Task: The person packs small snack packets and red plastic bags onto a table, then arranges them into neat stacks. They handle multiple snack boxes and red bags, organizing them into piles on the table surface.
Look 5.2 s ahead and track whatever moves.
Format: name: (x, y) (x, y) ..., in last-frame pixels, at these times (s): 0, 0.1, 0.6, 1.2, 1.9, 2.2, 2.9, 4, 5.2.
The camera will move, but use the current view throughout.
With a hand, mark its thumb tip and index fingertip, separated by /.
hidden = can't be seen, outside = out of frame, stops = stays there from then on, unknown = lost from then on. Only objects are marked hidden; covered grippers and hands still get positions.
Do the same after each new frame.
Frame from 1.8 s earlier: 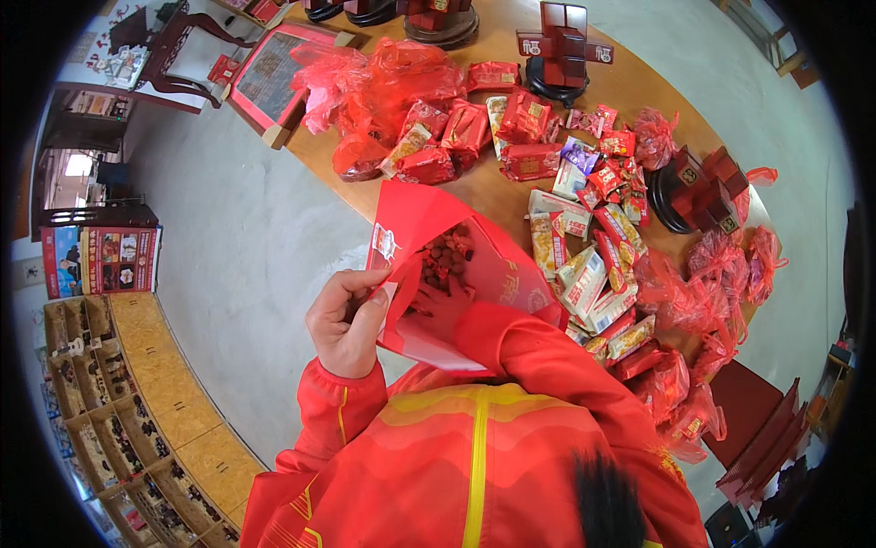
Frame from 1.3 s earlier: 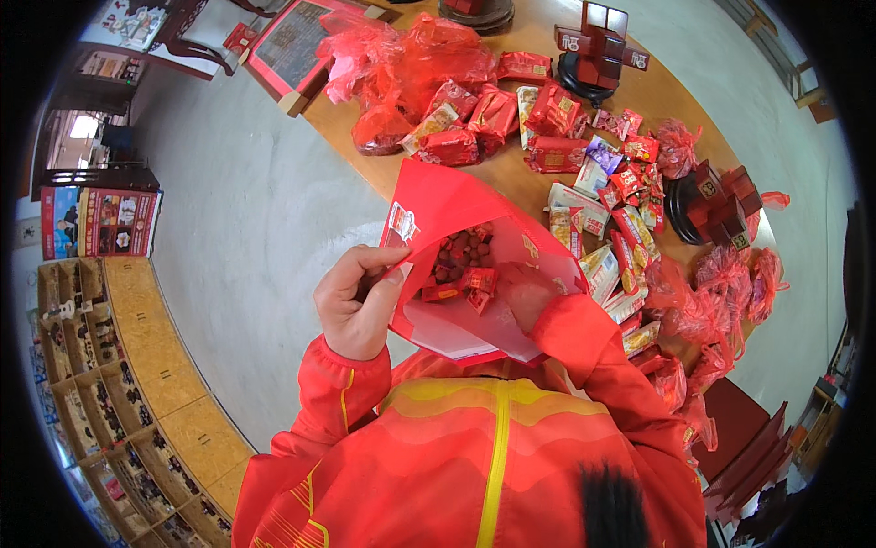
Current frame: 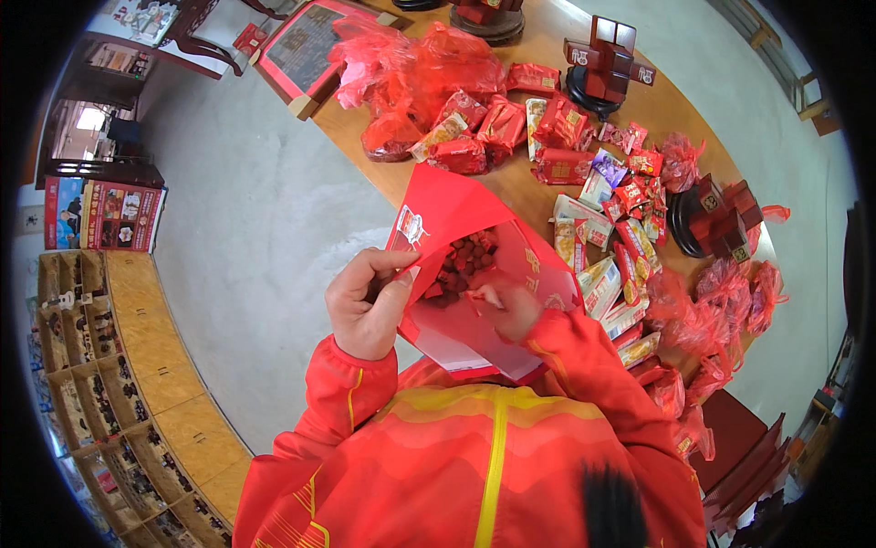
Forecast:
red gift tote bag: (476, 271) (482, 271) (492, 275) (493, 280) (534, 282) (529, 285) stops
handful of small red snack packets: (482, 296) (532, 287) (643, 201) (635, 201) (640, 190) stops
yellow and red snack packet: (638, 245) (638, 245) hidden hidden (654, 223) (644, 232) hidden (625, 242) (625, 242)
left hand: (402, 277)/(410, 262) (404, 277)/(410, 264) (410, 273)/(413, 264) (416, 283)/(425, 270) (474, 265)/(476, 238) (451, 257)/(448, 232) (427, 262)/(428, 241) (385, 244)/(410, 241) (387, 254)/(409, 254)
right hand: (472, 305)/(469, 294) (528, 292)/(522, 283) (671, 196)/(652, 184) (650, 209)/(648, 203) (672, 221)/(678, 215) (661, 224)/(668, 220) (634, 218)/(654, 195) (653, 236)/(655, 236) (665, 226)/(665, 222)

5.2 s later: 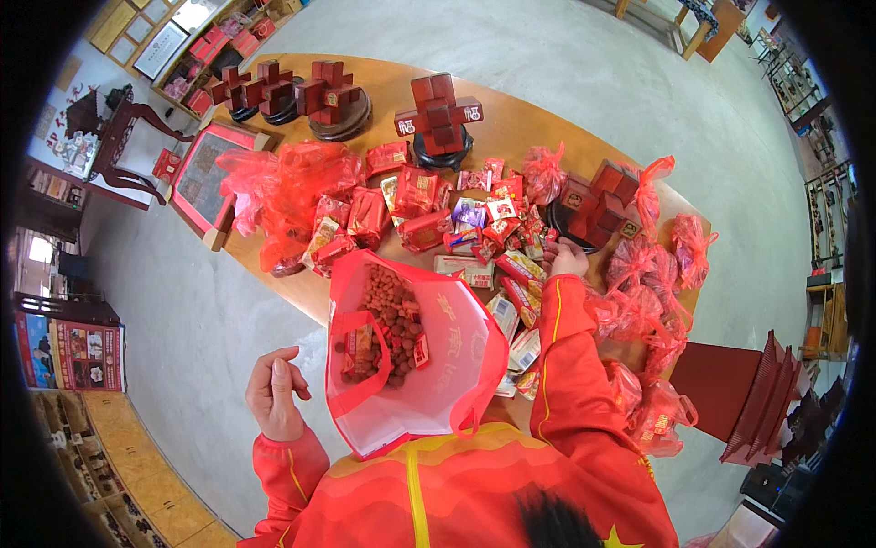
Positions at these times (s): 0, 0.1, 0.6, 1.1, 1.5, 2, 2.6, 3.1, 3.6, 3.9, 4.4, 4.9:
small candy in red and gold foil wrapper: (550, 249) (552, 254) (552, 246) (560, 259) (477, 341) (427, 364) (403, 375) (367, 375) (328, 373) (333, 356) (342, 350) outside
left hand: (275, 360)/(295, 356) (277, 359)/(296, 355) (280, 359)/(299, 354) (284, 355)/(300, 348) (455, 339)/(449, 308) (435, 338)/(436, 334) (413, 338)/(416, 328) (395, 338)/(389, 335) (358, 297)/(365, 299) (365, 308)/(365, 301) (372, 316)/(368, 309) (328, 504)/(324, 497)
right hand: (556, 237)/(556, 233) (560, 242)/(559, 241) (550, 241)/(551, 245) (564, 256)/(568, 252) (510, 315)/(523, 286) (487, 318)/(479, 303) (463, 324)/(455, 315) (423, 344)/(418, 335) (419, 357)/(420, 344) (430, 344)/(428, 332) (430, 344)/(425, 313) (428, 489)/(406, 472)

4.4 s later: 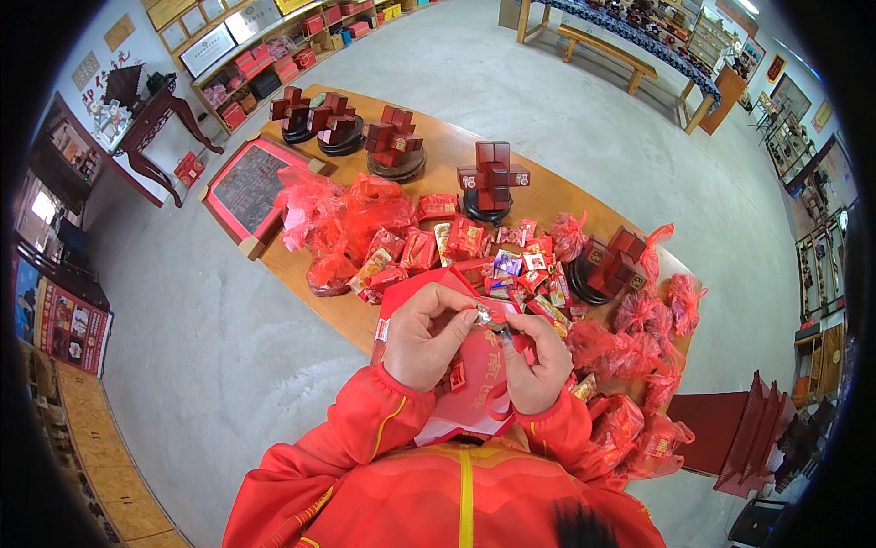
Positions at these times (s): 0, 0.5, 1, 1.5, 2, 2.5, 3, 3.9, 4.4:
red gift tote bag: (453, 360) (453, 360) (453, 360) (453, 360) (453, 360) (453, 360) (453, 360) (453, 360) (428, 358)
small candy in red and gold foil wrapper: (491, 318) (521, 447) hidden hidden hidden (344, 324) (305, 284) (300, 255) (300, 255)
left hand: (471, 316)/(468, 311) (476, 444)/(486, 429) outside outside outside (291, 326)/(282, 335) (299, 287)/(296, 289) (378, 392)/(394, 355) (359, 388)/(358, 351)
right hand: (508, 345)/(513, 317) (522, 451)/(511, 432) outside outside/(543, 545) outside (442, 393)/(446, 350) (533, 393)/(555, 356) (441, 437)/(442, 427) (456, 392)/(455, 385)

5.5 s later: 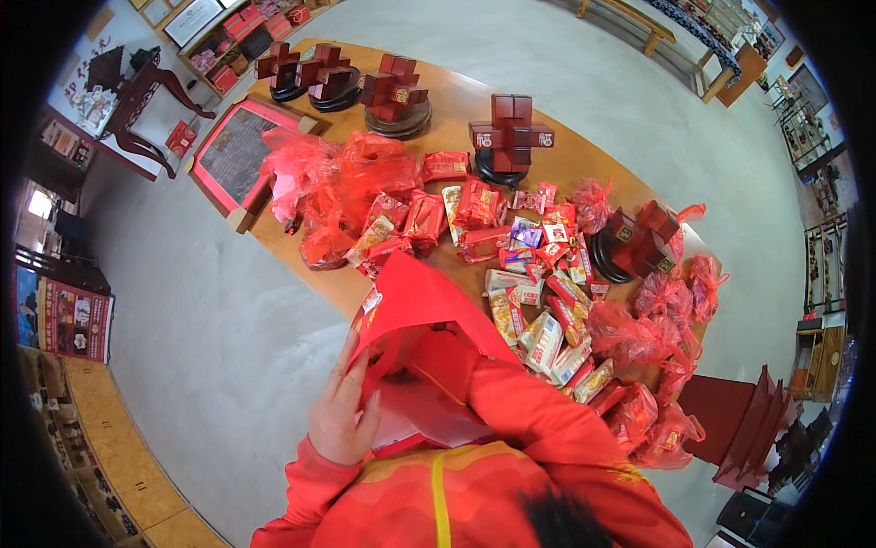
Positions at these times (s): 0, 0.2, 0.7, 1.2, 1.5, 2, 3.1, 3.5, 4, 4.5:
long orange and red snack packet: hidden (412, 374) (581, 289) (589, 302) stops
handful of red and purple candies: hidden hidden hidden hidden hidden hidden hidden hidden (454, 369) (561, 259)
left hand: (370, 396)/(369, 354) (359, 383)/(357, 344) (356, 379)/(361, 344) (365, 383)/(370, 348) (369, 385)/(376, 350) (364, 380)/(372, 348) (353, 364)/(358, 329) (350, 362)/(354, 324) (343, 360)/(350, 329) (348, 362)/(356, 332)
right hand: (389, 354)/(393, 344) (435, 380)/(433, 363) (594, 281)/(600, 273) (431, 387)/(419, 368) (441, 357)/(435, 336) (445, 341)/(442, 324) (415, 326)/(414, 323) (392, 350)/(392, 348) (458, 372)/(457, 362) (566, 242)/(570, 244)

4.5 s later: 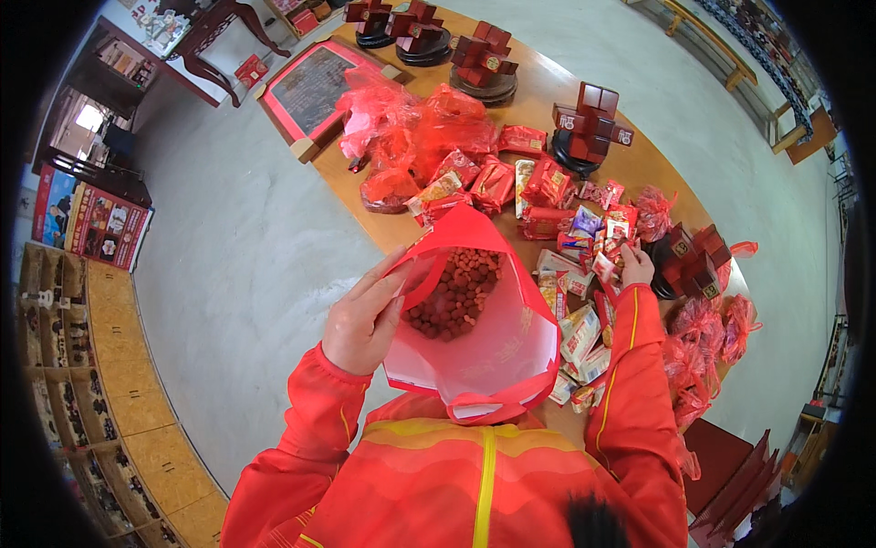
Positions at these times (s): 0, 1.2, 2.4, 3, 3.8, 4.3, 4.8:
red gift tote bag: (469, 315) (365, 319) (291, 247) (290, 225) (305, 65) (406, 34) (347, 73)
handful of red and purple candies: (612, 260) (582, 233) stops
nearly empty red plastic bag: (457, 118) (457, 118) (457, 118) (421, 107) (396, 106) (473, 210) (481, 252)
left hand: (393, 298)/(411, 268) (254, 300)/(264, 274) (194, 241)/(200, 223) (193, 212)/(198, 194) (227, 42)/(239, 30) (330, 1)/outside (319, 13)/(336, 3)
right hand: (621, 245)/(624, 248) (526, 350)/(529, 321) (366, 147)/(366, 131) (420, 57)/(421, 63) (405, 53)/(395, 44) (471, 175)/(490, 153) (510, 232)/(513, 224)

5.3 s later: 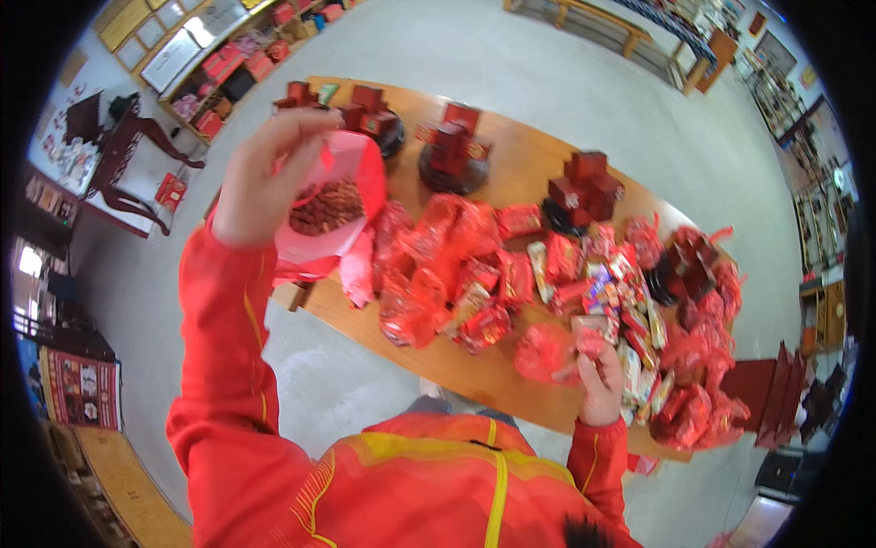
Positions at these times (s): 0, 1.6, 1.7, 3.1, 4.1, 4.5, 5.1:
nearly empty red plastic bag: (552, 352) (563, 383) (560, 382) (578, 386) stops
pink cloth: (357, 270) (358, 260) (359, 260) (423, 159) (421, 197) stops
red plastic bag of dark snacks: (393, 244) (393, 244) (393, 244) (393, 244) (387, 264) (425, 230) (528, 280)
left hand: (307, 150)/(326, 132) (366, 279)/(339, 265) (366, 276)/(342, 262) (393, 192)/(391, 153) (371, 246)/(373, 240) (379, 216)/(389, 187) (503, 303)/(503, 265)
right hand: (585, 359)/(582, 347) (623, 382)/(635, 358) (611, 380)/(622, 356) (396, 275)/(421, 237) (408, 324)/(411, 314) (450, 241)/(457, 216) (543, 294)/(551, 279)

